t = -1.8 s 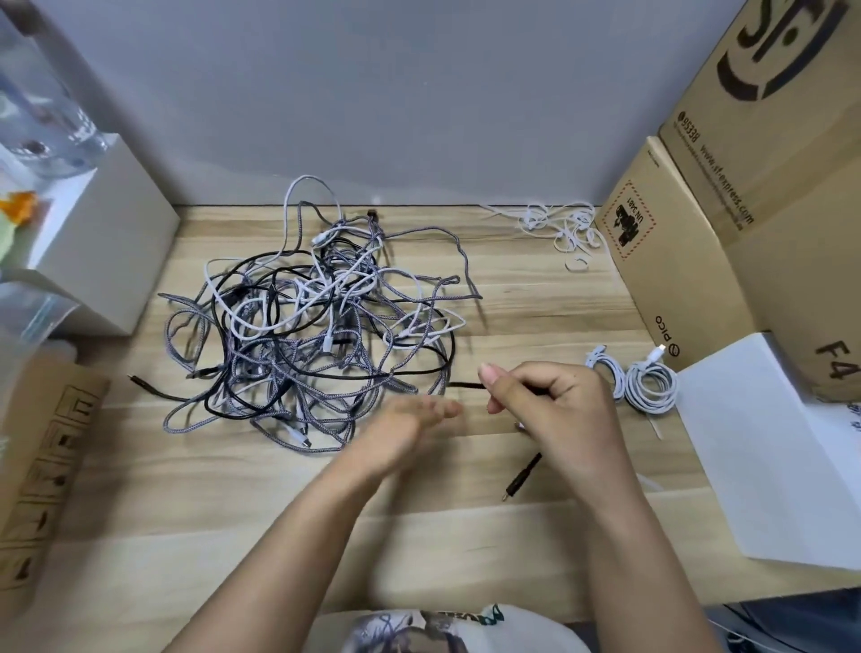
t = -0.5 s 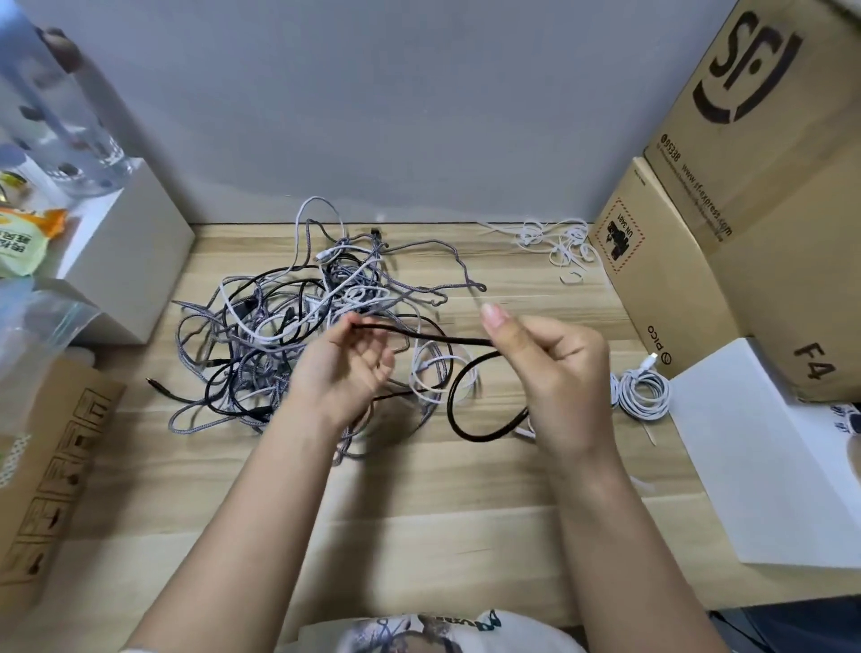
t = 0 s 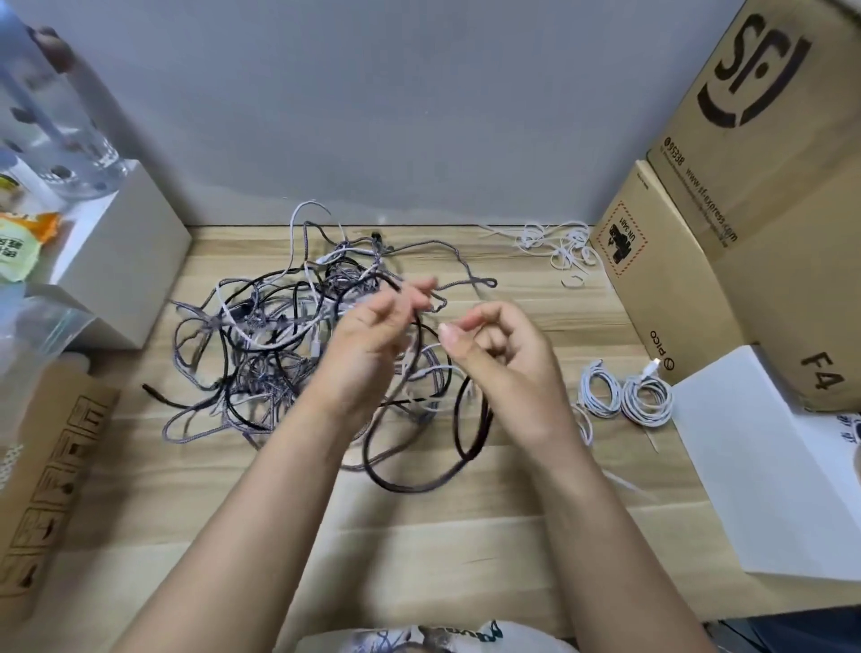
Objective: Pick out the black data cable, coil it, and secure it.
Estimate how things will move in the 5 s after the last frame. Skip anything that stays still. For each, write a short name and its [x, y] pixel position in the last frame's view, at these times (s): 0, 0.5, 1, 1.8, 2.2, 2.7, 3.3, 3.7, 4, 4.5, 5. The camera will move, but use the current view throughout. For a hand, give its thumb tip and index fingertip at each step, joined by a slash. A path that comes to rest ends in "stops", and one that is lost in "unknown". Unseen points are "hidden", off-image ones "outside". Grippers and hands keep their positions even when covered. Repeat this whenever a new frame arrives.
black data cable: [433, 417] [461, 428] [454, 422] [482, 490] [437, 512] [476, 462] [460, 480] [466, 459] [494, 451] [504, 458] [421, 397]
left hand: [430, 292]/[437, 306] [388, 299]/[392, 306] [447, 304]/[462, 320] [441, 384]/[420, 414] [433, 397]/[399, 444] [433, 363]/[396, 430] [419, 337]/[455, 303] [477, 379]/[488, 333] [492, 411]/[478, 467] [501, 423]/[538, 455] [439, 363]/[454, 303]
right hand: [440, 333]/[457, 337] [455, 336]/[460, 398] [437, 333]/[447, 370] [450, 401]/[444, 442] [443, 513]/[396, 461] [472, 401]/[459, 432] [414, 434]/[424, 447] [426, 454]/[437, 452] [450, 460]/[472, 452] [484, 380]/[459, 397] [419, 453]/[427, 467]

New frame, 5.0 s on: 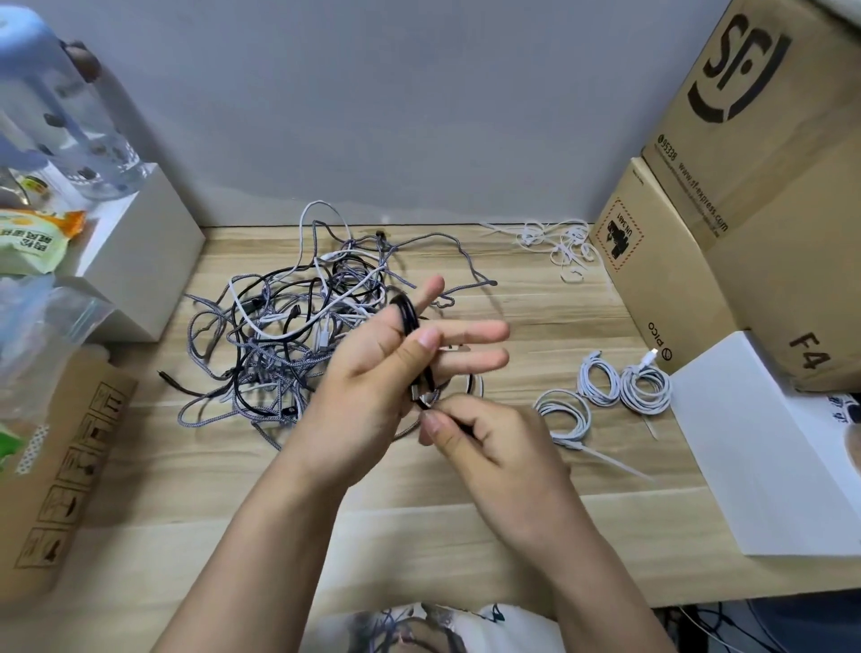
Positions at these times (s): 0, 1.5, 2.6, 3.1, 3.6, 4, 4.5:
black data cable: [420, 364] [402, 347] [416, 321] [447, 366] [466, 397] [378, 327] [432, 380]
left hand: [435, 330]/[450, 277] [429, 322]/[447, 311] [452, 295]/[482, 302] [487, 350]/[483, 395] [476, 370]/[459, 430] [390, 264]/[428, 256] [468, 353]/[458, 415]
right hand: [417, 415]/[426, 432] [413, 415]/[416, 426] [447, 385]/[435, 413] [434, 419]/[438, 417] [501, 356]/[474, 364] [415, 409]/[407, 419] [441, 409]/[443, 412]

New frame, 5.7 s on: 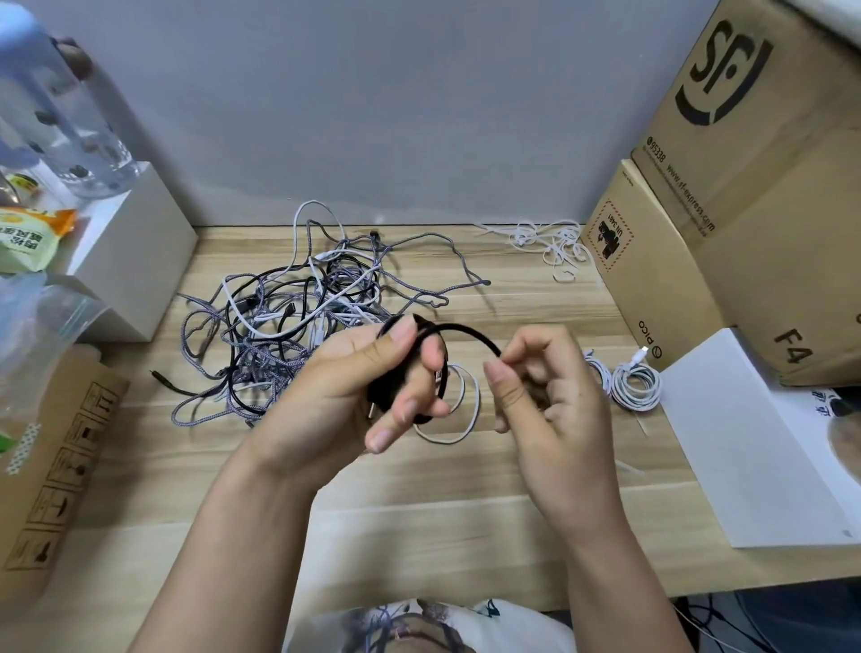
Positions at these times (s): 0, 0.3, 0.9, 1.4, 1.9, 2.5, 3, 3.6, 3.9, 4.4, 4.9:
black data cable: [410, 364] [414, 365] [429, 363] [458, 398] [459, 405] [472, 348] [444, 263] [430, 261] [425, 268] [433, 316] [422, 335]
translucent white cable tie: [523, 234] [523, 234] [523, 234] [523, 234] [523, 234] [523, 234] [523, 234] [517, 251] [532, 227] [425, 336] [449, 393]
left hand: [421, 327]/[449, 367] [410, 311]/[456, 340] [428, 338]/[478, 346] [454, 354]/[499, 421] [418, 318]/[453, 426] [455, 339]/[500, 319] [427, 244]/[451, 261] [422, 243]/[442, 250] [410, 251]/[429, 275] [423, 340]/[439, 299] [422, 341]/[431, 313]
right hand: [487, 360]/[498, 362] [445, 413]/[448, 419] [442, 386]/[433, 393] [416, 439]/[451, 320] [420, 377]/[430, 360] [496, 291]/[473, 316] [487, 214]/[477, 226] [521, 251]/[524, 258] [544, 202]/[529, 210] [442, 324]/[438, 363] [440, 382]/[420, 377]

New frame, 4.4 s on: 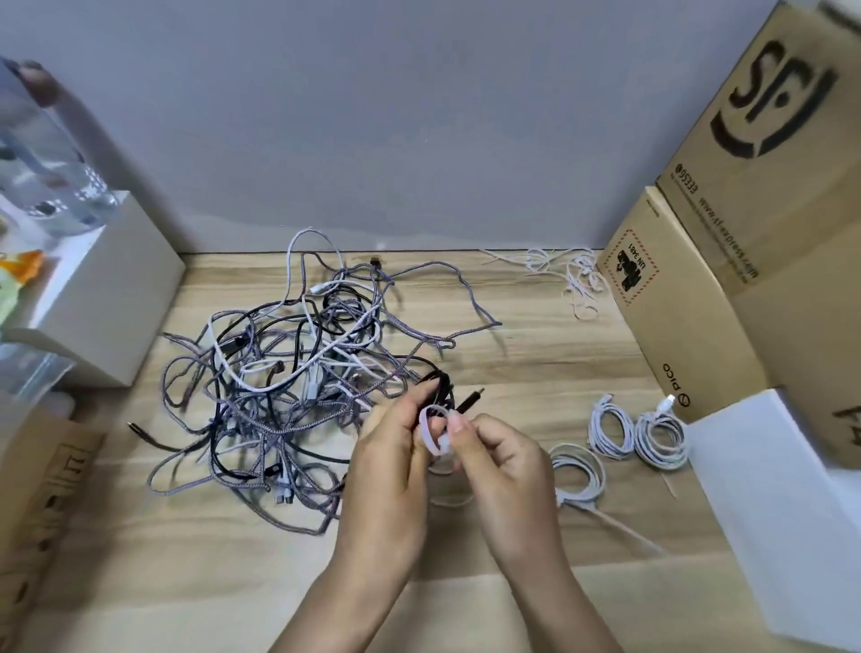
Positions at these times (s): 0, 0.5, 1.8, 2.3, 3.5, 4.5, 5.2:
black data cable: [441, 400] [428, 439] [433, 460] [435, 455] [456, 463] [425, 451] [453, 462]
translucent white cable tie: [432, 428] [460, 498] [470, 536] [456, 522] outside [393, 548] [460, 506]
left hand: [429, 425]/[448, 384] [429, 440]/[440, 418] [432, 475]/[452, 438] [433, 457]/[444, 426] [450, 476]/[485, 441] [404, 445]/[421, 436] [443, 464]/[467, 458]
right hand: [453, 420]/[446, 456] [449, 475]/[426, 484] [435, 487]/[431, 518] [442, 498]/[444, 533] [440, 484]/[449, 556] [403, 600]/[405, 583] [487, 539]/[482, 619]

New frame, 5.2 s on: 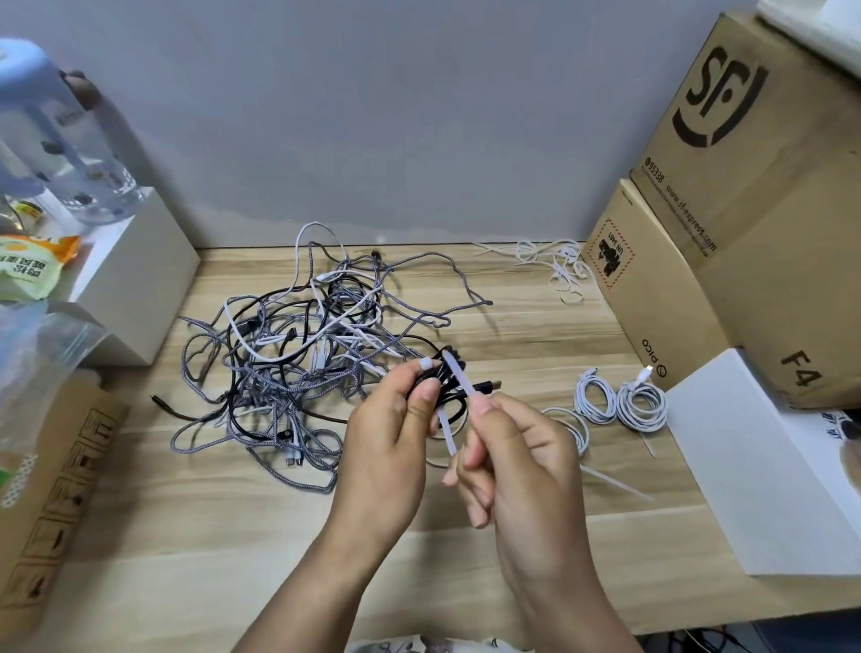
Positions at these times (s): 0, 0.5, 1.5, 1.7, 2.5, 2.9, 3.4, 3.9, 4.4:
black data cable: [445, 380] [449, 379] [461, 379] [455, 390] [470, 423] [475, 441] [481, 464] [480, 477] [439, 409]
translucent white cable tie: [451, 397] [445, 395] [458, 382] [454, 388] [466, 410] [456, 340] [444, 340] [399, 377] [451, 298]
left hand: [437, 379]/[457, 378] [444, 380]/[457, 377] [459, 393]/[475, 400] [449, 405]/[456, 422] [451, 409]/[474, 415] [461, 405]/[461, 437] [486, 444]/[505, 462] [475, 440]/[495, 434] [416, 350]/[442, 380]
right hand: [470, 404]/[467, 467] [459, 406]/[462, 470] [457, 390]/[467, 452] [451, 390]/[453, 448] [475, 334]/[471, 367] [436, 365]/[434, 401] [460, 357]/[436, 394] [420, 374]/[414, 426] [479, 314]/[474, 386]

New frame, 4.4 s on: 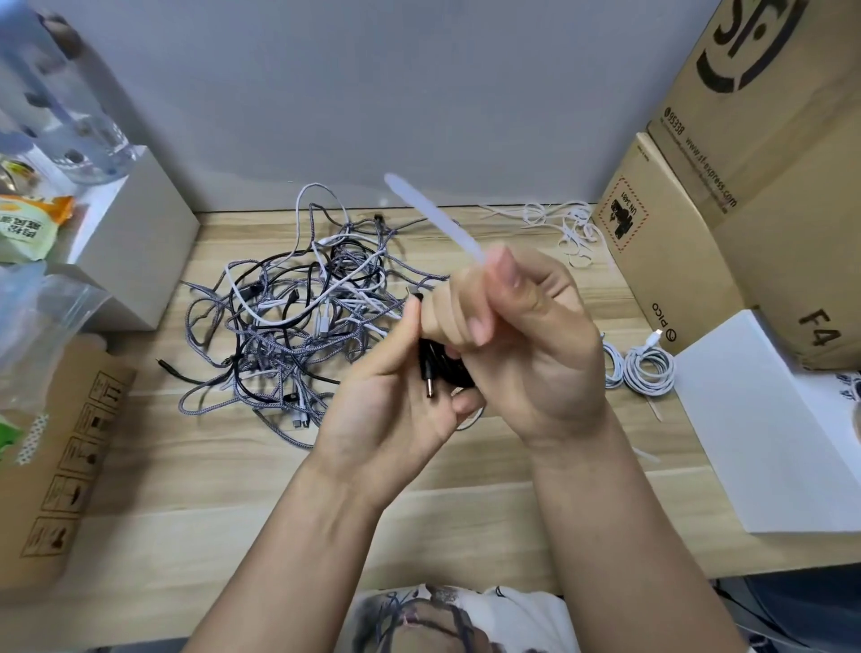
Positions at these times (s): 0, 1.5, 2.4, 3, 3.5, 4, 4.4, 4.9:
black data cable: [444, 364] [455, 347] [463, 381] [446, 375] [444, 378] [469, 433] [489, 475] [504, 418]
translucent white cable tie: [457, 236] [486, 362] [491, 395] [449, 403] [445, 408] [431, 395] [422, 385] [514, 395]
left hand: [420, 305]/[448, 333] [460, 373]/[491, 386] [498, 416]/[473, 441] [477, 411]/[459, 440] [478, 422]/[453, 438] [507, 400]/[532, 375] [507, 469]/[517, 467] [522, 383]/[507, 388]
right hand: [487, 252]/[481, 331] [527, 343]/[560, 363] [501, 368]/[537, 381] [448, 380]/[458, 378] [453, 377]/[454, 388] [416, 379]/[413, 395] [426, 396]/[419, 356] [495, 417]/[485, 385]

